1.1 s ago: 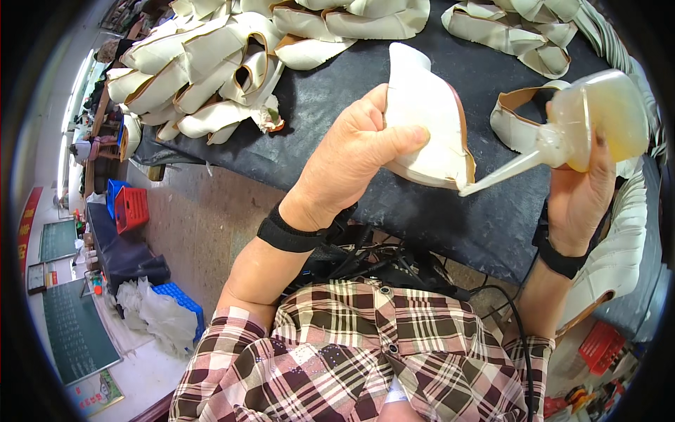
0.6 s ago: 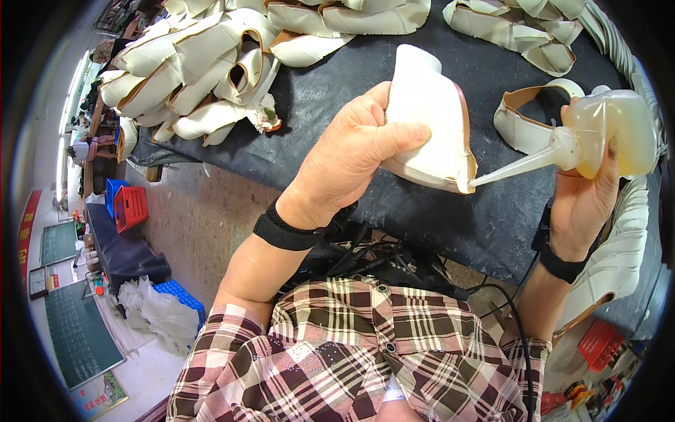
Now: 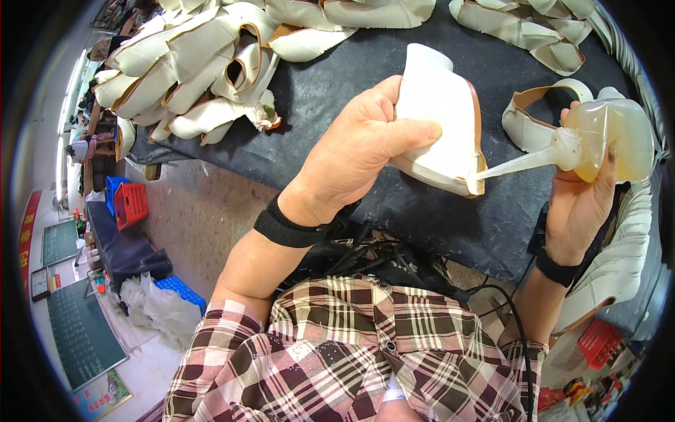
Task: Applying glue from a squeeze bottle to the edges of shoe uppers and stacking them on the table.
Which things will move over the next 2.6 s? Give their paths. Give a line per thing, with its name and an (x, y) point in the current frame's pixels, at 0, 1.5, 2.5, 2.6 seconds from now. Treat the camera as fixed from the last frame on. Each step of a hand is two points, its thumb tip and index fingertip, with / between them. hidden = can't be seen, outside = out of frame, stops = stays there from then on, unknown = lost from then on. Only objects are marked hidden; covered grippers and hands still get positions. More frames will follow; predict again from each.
white leather shoe upper: (441, 124) hidden (169, 17) (177, 7)
translucent glue squeeze bottle: (601, 141) (549, 99) (461, 102) (473, 107)
right hand: (613, 155)/(602, 119) (546, 115)/(526, 94) (442, 120)/(449, 100) (442, 121)/(449, 100)

